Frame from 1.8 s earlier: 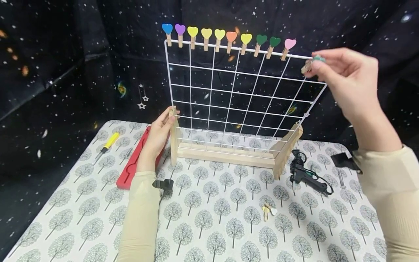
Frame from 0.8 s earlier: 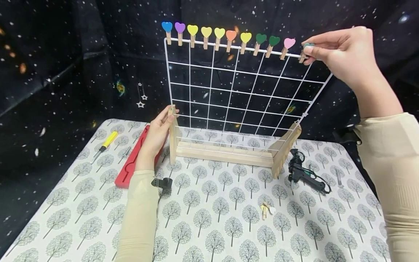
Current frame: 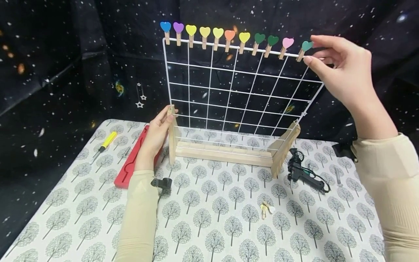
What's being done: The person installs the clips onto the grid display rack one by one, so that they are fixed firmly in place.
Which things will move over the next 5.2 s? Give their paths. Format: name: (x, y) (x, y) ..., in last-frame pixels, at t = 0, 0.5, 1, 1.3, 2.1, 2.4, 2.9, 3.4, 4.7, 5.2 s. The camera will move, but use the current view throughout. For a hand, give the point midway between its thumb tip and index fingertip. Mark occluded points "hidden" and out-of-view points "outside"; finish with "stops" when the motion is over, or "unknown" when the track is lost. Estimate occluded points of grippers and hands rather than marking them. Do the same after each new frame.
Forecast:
white heart wooden clip: (268, 207) (268, 207) (268, 207) (268, 207) (269, 208) (271, 202) (279, 173) (308, 108) (320, 54) (322, 53)
right hand: (304, 52) (291, 110) (271, 179) (267, 202) (266, 206) (268, 199) (276, 169) (306, 106) (315, 49) (320, 49)

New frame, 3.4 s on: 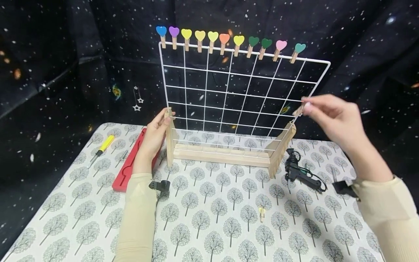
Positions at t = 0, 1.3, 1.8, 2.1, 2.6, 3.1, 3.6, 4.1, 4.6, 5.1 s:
white heart wooden clip: (302, 108) (312, 56) stops
yellow heart wooden clip: (262, 215) (262, 215) (262, 215) (262, 215) (262, 215) (262, 215) (262, 215) (262, 211) (264, 201) (285, 158)
right hand: (300, 106) (308, 51) (312, 51) (321, 61) (289, 128) (265, 191) (259, 210) (258, 211) (262, 202) (286, 163)

